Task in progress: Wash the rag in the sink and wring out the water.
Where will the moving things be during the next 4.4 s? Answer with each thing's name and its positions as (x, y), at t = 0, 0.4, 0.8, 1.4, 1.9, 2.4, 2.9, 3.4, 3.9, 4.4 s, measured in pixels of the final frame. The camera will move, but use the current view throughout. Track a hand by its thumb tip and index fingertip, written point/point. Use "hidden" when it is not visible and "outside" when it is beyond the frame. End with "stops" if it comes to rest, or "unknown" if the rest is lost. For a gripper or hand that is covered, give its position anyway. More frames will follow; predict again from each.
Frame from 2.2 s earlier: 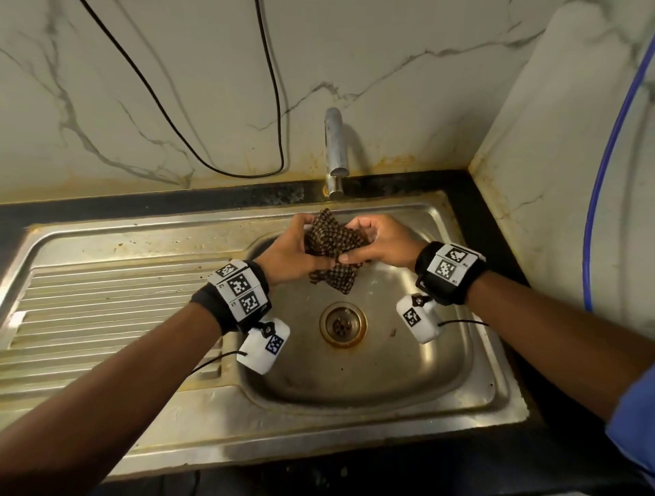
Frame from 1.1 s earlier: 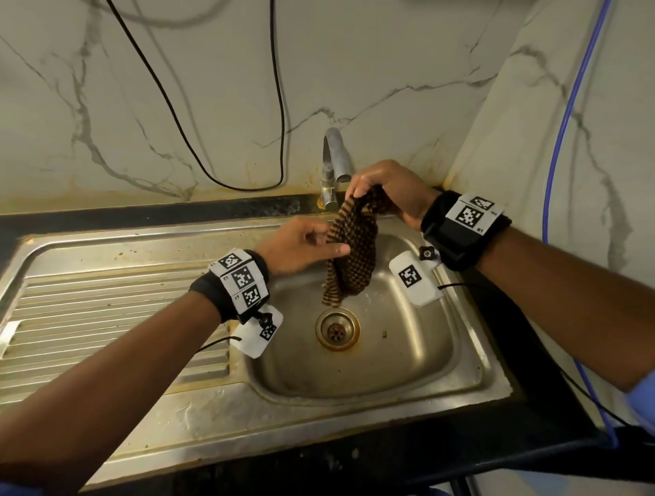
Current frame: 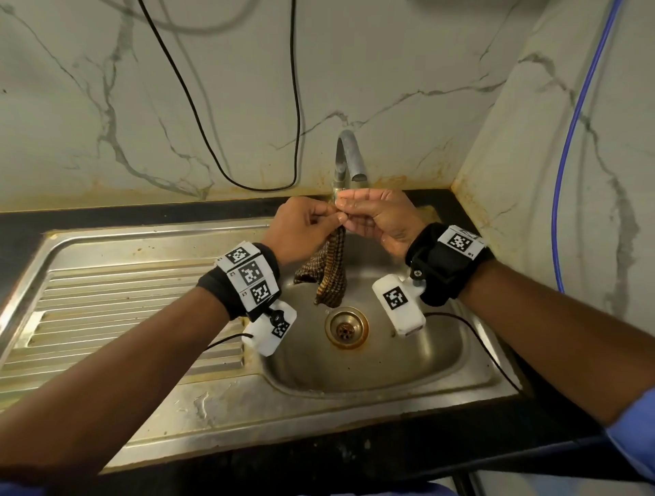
brown checkered rag: (329, 266) (329, 255) (335, 232) (317, 185) (291, 229) (331, 239) (351, 230) (361, 251) (366, 264) (354, 280)
left hand: (345, 214)/(348, 224) (288, 186)/(298, 200) (281, 130)/(289, 143) (316, 82)/(326, 97) (228, 137)/(240, 143) (293, 248)/(271, 229) (356, 248)/(357, 234) (367, 253)/(369, 244) (361, 258)/(358, 258) (366, 241)/(371, 253)
right hand: (340, 203)/(338, 195) (393, 238)/(388, 239) (430, 280)/(423, 265) (288, 258)/(303, 231) (317, 273)/(316, 258) (342, 230)/(345, 221) (368, 221)/(362, 208) (370, 269)/(373, 228) (378, 271)/(369, 268) (363, 272)/(364, 231)

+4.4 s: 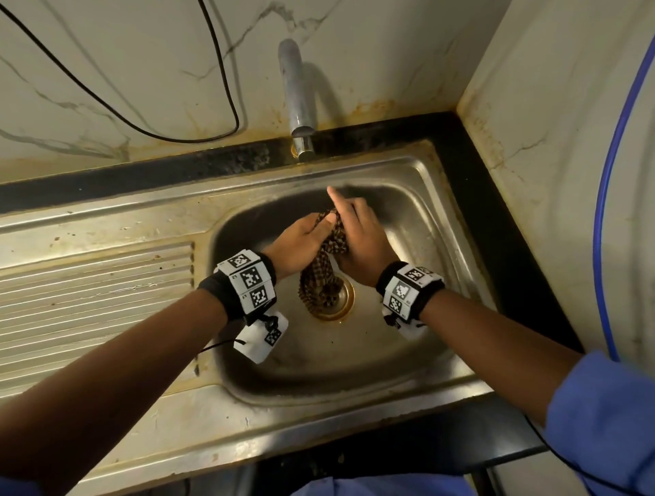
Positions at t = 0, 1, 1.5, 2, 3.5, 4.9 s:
brown checkered rag: (322, 264) (321, 272) (338, 259) (320, 246) (327, 233) (310, 248)
left hand: (333, 214)/(342, 227) (336, 239)/(344, 244) (343, 269)/(336, 257) (331, 231)/(316, 228) (295, 236)/(319, 230) (333, 255)/(329, 242)
right hand: (335, 249)/(333, 195) (347, 256)/(331, 204) (357, 281)/(358, 277) (339, 246)/(349, 207) (335, 243)/(329, 222) (340, 256)/(315, 207)

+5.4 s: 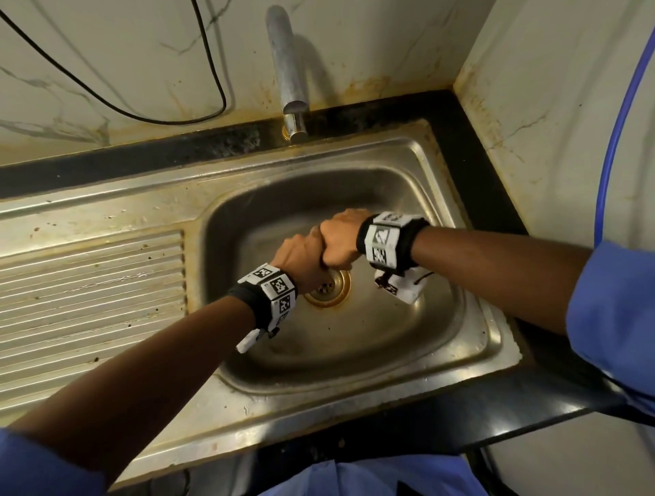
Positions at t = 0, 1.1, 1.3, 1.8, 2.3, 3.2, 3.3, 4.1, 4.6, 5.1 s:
brown checkered rag: (320, 243) (323, 245) (327, 244) (321, 231) (315, 245) (330, 239) (327, 239) (322, 248) (332, 259) (325, 242)
left hand: (328, 264)/(323, 239) (331, 253)/(321, 251) (333, 253)/(324, 245) (324, 236)/(319, 219) (339, 248)/(331, 251) (339, 242)/(334, 224) (335, 240)/(331, 224) (330, 264)/(319, 269) (334, 268)/(331, 257) (326, 245)/(323, 232)
right hand: (338, 261)/(339, 257) (327, 245)/(333, 238) (341, 258)/(345, 256) (319, 260)/(331, 251) (327, 233)/(307, 195) (357, 256)/(356, 252) (349, 261)/(349, 254) (326, 250)/(333, 240) (353, 283)/(351, 278) (331, 268)/(343, 263)

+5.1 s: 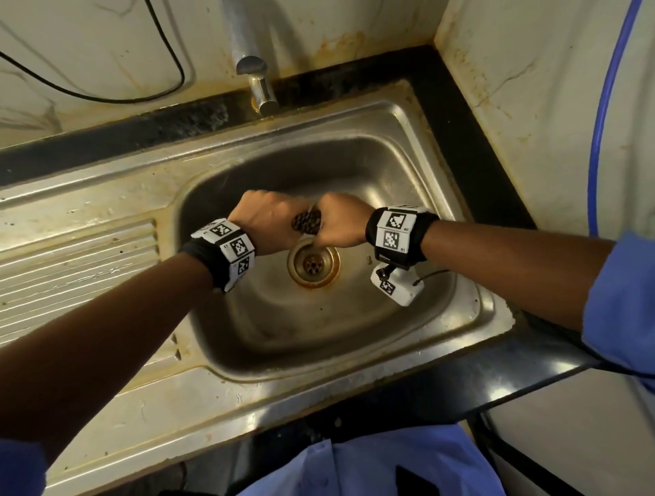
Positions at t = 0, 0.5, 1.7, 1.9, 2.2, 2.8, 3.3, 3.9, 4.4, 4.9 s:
brown checkered rag: (307, 221) (303, 207) (297, 215) (303, 211) (310, 196) (308, 217) (312, 207) (317, 204) (313, 194) (298, 215)
left hand: (309, 223)/(304, 211) (310, 228)/(310, 220) (305, 220)/(301, 204) (310, 215)/(306, 204) (310, 206)/(304, 191) (324, 230)/(318, 234) (313, 212)/(301, 207) (312, 208)/(308, 202) (303, 196)/(305, 202) (260, 236)/(285, 215)
right hand: (316, 248)/(327, 241) (328, 206)/(302, 181) (308, 243)/(311, 233) (310, 242)/(317, 232) (307, 214)/(312, 209) (323, 218)/(317, 206) (317, 233)/(324, 227) (306, 218)/(319, 225) (354, 208)/(335, 166) (331, 217)/(315, 193)

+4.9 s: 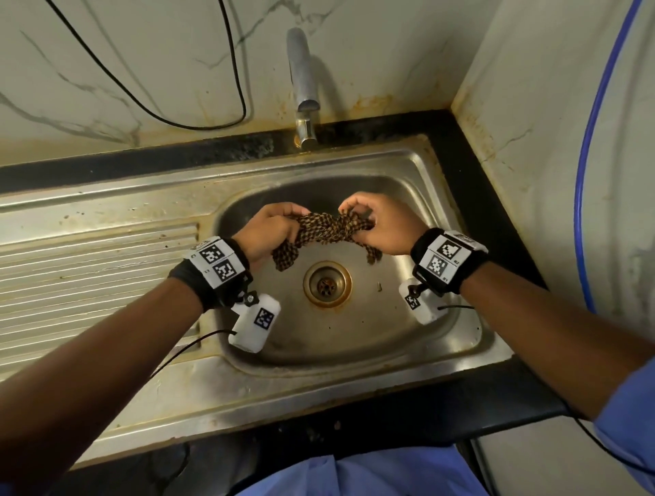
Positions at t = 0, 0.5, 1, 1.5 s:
brown checkered rag: (323, 228) (309, 209) (228, 270) (38, 359)
left hand: (290, 241)/(313, 226) (303, 222)/(296, 208) (247, 275)/(223, 239) (62, 378)/(34, 338)
right hand: (351, 234)/(340, 212) (324, 215)/(345, 192) (253, 283)/(247, 278) (153, 351)/(149, 354)

